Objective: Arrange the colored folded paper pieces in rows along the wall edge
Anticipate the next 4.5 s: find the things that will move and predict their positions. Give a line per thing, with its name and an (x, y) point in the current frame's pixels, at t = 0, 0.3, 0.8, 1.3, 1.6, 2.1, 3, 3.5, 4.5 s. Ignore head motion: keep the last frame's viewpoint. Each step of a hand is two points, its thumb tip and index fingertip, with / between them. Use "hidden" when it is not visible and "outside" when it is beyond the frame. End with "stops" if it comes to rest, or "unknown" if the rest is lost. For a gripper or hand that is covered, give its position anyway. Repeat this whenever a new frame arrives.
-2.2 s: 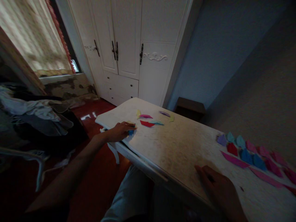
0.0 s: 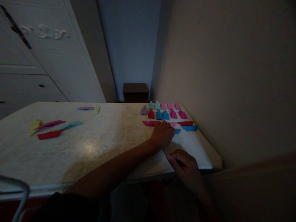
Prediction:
light teal paper boat: (73, 125) (73, 125) (73, 125) (73, 125) (73, 125) (72, 126) (75, 126) (91, 122) (86, 131)
left hand: (174, 134)/(172, 133) (174, 132)/(171, 132) (159, 138)/(157, 137) (75, 151)/(74, 159) (54, 155)/(58, 162) (55, 154)/(58, 161) (49, 152)/(55, 159) (50, 152)/(57, 158) (52, 153)/(58, 159)
right hand: (168, 156)/(170, 164) (167, 155)/(169, 163) (169, 153)/(170, 159) (150, 145)/(154, 150) (84, 136)/(92, 138) (72, 127)/(68, 126) (72, 133)/(80, 130) (83, 130)/(97, 129) (80, 135)/(87, 127)

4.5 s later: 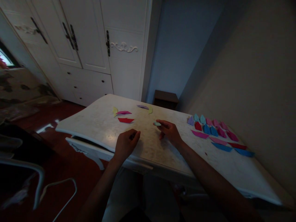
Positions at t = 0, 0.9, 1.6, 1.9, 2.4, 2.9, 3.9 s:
light teal paper boat: (157, 124) (152, 126) (181, 137) (206, 143) (202, 142) (198, 140) (199, 139)
left hand: (140, 132)/(138, 138) (139, 132)/(139, 138) (140, 132)/(139, 137) (138, 135)/(135, 135) (138, 136)/(135, 136) (139, 135)/(136, 136) (126, 123)/(126, 118)
right hand: (157, 126)/(155, 121) (159, 127)/(158, 124) (190, 139)/(188, 137) (217, 146)/(214, 144) (211, 148)/(208, 143) (208, 145)/(205, 141) (201, 149)/(199, 143)

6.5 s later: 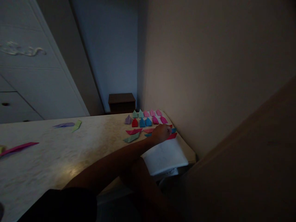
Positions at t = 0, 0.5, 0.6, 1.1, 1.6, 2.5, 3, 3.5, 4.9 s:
light green paper boat: (77, 126) (77, 126) (77, 126) (77, 126) (77, 126) (77, 127) (78, 135) (80, 145) (146, 146)
left hand: (168, 133)/(171, 134) (173, 142)/(171, 140) (173, 141)/(172, 140) (164, 135)/(166, 134) (91, 162)/(98, 160) (3, 185)/(25, 179) (1, 184)/(23, 178) (1, 181)/(21, 175) (13, 181)/(25, 173)

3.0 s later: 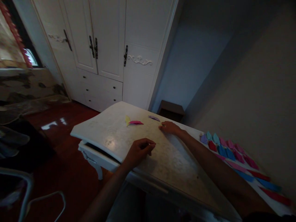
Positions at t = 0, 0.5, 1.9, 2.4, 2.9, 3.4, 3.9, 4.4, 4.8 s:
light green paper boat: (166, 129) (170, 139) (255, 185) (245, 182) (249, 184) stops
right hand: (159, 127)/(162, 127) (171, 147)/(168, 139) (255, 191)/(245, 182) (252, 192)/(244, 185) (253, 192)/(252, 201) (186, 172)/(197, 188) (177, 170)/(188, 183) (179, 169)/(187, 182) (180, 167)/(185, 181)

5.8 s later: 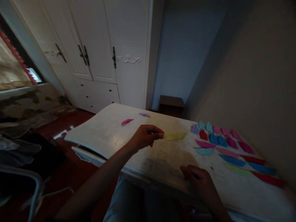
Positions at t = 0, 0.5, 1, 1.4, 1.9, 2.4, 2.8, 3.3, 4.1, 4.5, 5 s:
light teal paper boat: (204, 151) (204, 151) (204, 151) (204, 151) (210, 152) stops
yellow paper boat: (175, 135) (227, 170) (210, 160) (208, 160) (208, 160) (208, 160) (210, 160) (212, 160) (213, 160) (209, 158) (209, 158)
left hand: (164, 135)/(163, 135) (214, 164)/(215, 165) (200, 156)/(200, 156) (202, 151)/(200, 147) (207, 153)/(205, 150) (204, 147)/(202, 143) (208, 167)/(207, 155) (207, 162)/(206, 156) (210, 159)/(205, 152) (199, 153)/(198, 146) (146, 145)/(149, 138)
right hand: (181, 165)/(186, 182) (214, 182)/(223, 203) (213, 182)/(225, 204) (212, 182)/(223, 203) (213, 181)/(220, 203) (212, 180)/(218, 201) (210, 176)/(212, 194) (211, 178)/(215, 197) (211, 178)/(213, 196) (211, 177)/(213, 195) (181, 156)/(188, 170)

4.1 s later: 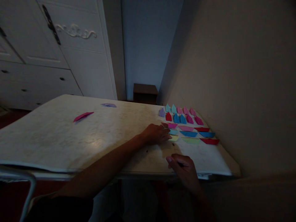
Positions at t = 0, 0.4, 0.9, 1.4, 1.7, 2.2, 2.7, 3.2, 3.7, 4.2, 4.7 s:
lavender paper boat: (109, 105) (109, 105) (109, 105) (108, 107) (107, 107) (105, 111) (128, 118) (203, 146) (211, 151) (208, 150) (210, 148)
left hand: (171, 138)/(168, 132) (161, 136)/(161, 129) (106, 140)/(111, 132) (89, 135)/(95, 132) (89, 135)/(95, 133) (89, 134)/(95, 132) (89, 133)/(94, 131) (93, 135)/(95, 132) (118, 140)/(117, 139) (144, 146)/(142, 141) (149, 148)/(148, 145)
right hand: (168, 156)/(170, 171) (168, 156)/(170, 170) (141, 143)/(150, 155) (109, 110)/(108, 106) (108, 109)/(106, 106) (107, 112)/(104, 112) (126, 119)/(130, 119) (205, 147)/(204, 152) (214, 151)/(213, 159) (216, 151)/(215, 158) (202, 155)/(200, 147)

